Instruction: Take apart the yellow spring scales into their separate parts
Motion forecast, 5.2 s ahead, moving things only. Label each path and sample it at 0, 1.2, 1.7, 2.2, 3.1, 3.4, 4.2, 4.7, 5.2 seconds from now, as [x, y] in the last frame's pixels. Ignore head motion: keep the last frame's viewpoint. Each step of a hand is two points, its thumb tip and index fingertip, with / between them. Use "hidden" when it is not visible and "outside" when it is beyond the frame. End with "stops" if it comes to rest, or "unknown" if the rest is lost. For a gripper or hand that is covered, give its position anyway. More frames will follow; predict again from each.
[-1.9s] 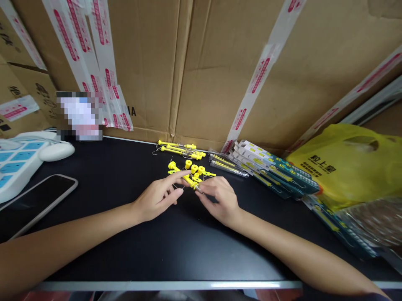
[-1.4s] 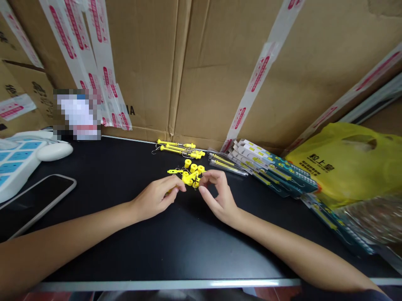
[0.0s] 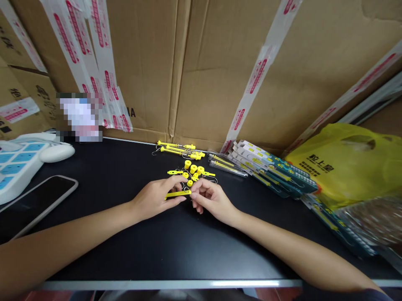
yellow scale rod with spring: [178, 194] [179, 193] [180, 196] [184, 199] [187, 198] [187, 198] [185, 197] [186, 194] [187, 193]
left hand: [182, 198]/[186, 183] [181, 195]/[189, 184] [183, 198]/[192, 181] [182, 198]/[192, 185] [182, 198]/[193, 186] [182, 198]/[192, 186] [184, 196]/[192, 183] [185, 195]/[190, 179] [184, 194]/[182, 195]
right hand: [191, 194]/[193, 194] [190, 197]/[193, 196] [186, 202]/[192, 204] [185, 203]/[188, 216] [185, 202]/[189, 216] [185, 203]/[191, 217] [185, 199]/[187, 213] [188, 198]/[189, 213] [189, 198]/[192, 212]

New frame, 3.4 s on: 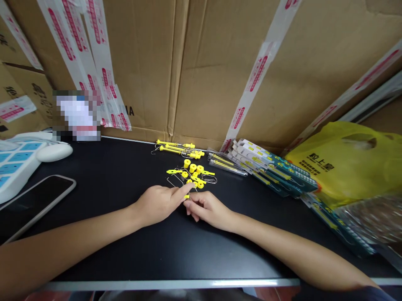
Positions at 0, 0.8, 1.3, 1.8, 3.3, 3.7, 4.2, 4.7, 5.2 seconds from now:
left hand: [181, 197]/[191, 185] [183, 196]/[191, 182] [184, 194]/[189, 178] [183, 193]/[181, 195] [183, 194]/[190, 179] [184, 194]/[186, 180] [180, 194]/[176, 196] [180, 191]/[175, 194] [177, 190]/[174, 194]
right hand: [184, 203]/[190, 216] [184, 199]/[186, 213] [187, 198]/[188, 213] [188, 198]/[191, 212] [186, 192]/[188, 206] [186, 193]/[188, 209] [186, 197]/[189, 209] [187, 194]/[192, 209] [188, 196]/[198, 207]

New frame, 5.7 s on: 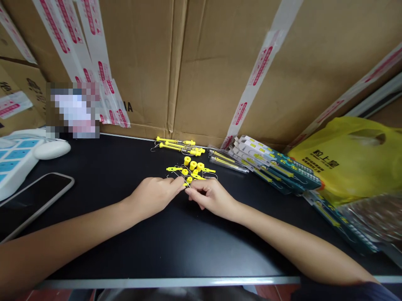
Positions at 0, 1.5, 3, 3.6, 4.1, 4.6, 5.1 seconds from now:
yellow scale rod with spring: [185, 186] [167, 183] [188, 179] [173, 165] [164, 159] [170, 163] [190, 172]
round yellow cap: hidden [166, 189] [179, 173] [178, 175] stops
left hand: [178, 188]/[174, 189] [178, 167]/[185, 171] [178, 170]/[177, 169] [165, 150]/[162, 152] [155, 146]/[153, 148] [161, 151]/[159, 153] [173, 166]/[171, 163]
right hand: [187, 190]/[194, 202] [180, 196]/[182, 191] [191, 168]/[184, 174] [182, 182]/[186, 182] [172, 185]/[173, 178] [184, 168]/[181, 169] [201, 177]/[201, 180]

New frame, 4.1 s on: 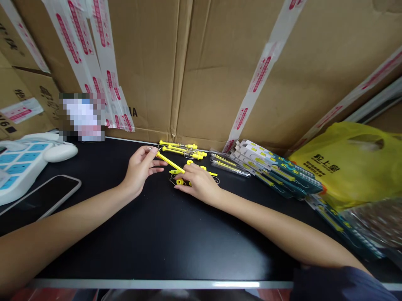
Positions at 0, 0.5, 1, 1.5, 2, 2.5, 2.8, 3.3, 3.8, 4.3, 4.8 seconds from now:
yellow scale rod with spring: [168, 162] [174, 167] [193, 175] [215, 167] [218, 170] [224, 171] stops
yellow spring scale with clear tube: [185, 152] [185, 152] [185, 152] [185, 152] [185, 152] [188, 152] [191, 151] [199, 179] [193, 182] stops
left hand: [160, 150]/[158, 152] [166, 155]/[163, 157] [177, 170]/[175, 167] [177, 173]/[177, 172] [182, 167]/[186, 161] [182, 154]/[183, 152] [177, 151]/[178, 149] [182, 184]/[188, 179] [179, 186]/[185, 180] stops
right hand: [176, 188]/[177, 181] [188, 171]/[184, 172] [204, 181]/[203, 183] [224, 171]/[222, 171] [223, 172]/[223, 171] [200, 197]/[202, 198] [203, 188]/[206, 190] [213, 184]/[212, 175] [206, 183]/[204, 183] [209, 179]/[212, 193] [209, 181]/[210, 189]

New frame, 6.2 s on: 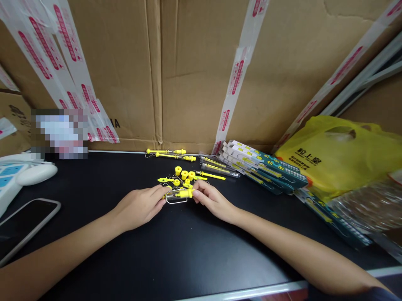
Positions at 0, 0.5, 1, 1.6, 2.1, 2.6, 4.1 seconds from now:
right hand: [193, 191]/[196, 199] [194, 189]/[195, 194] [192, 194]/[196, 198] [192, 205]/[193, 203] [191, 200]/[194, 202] [190, 204]/[192, 196] [191, 205]/[193, 197]

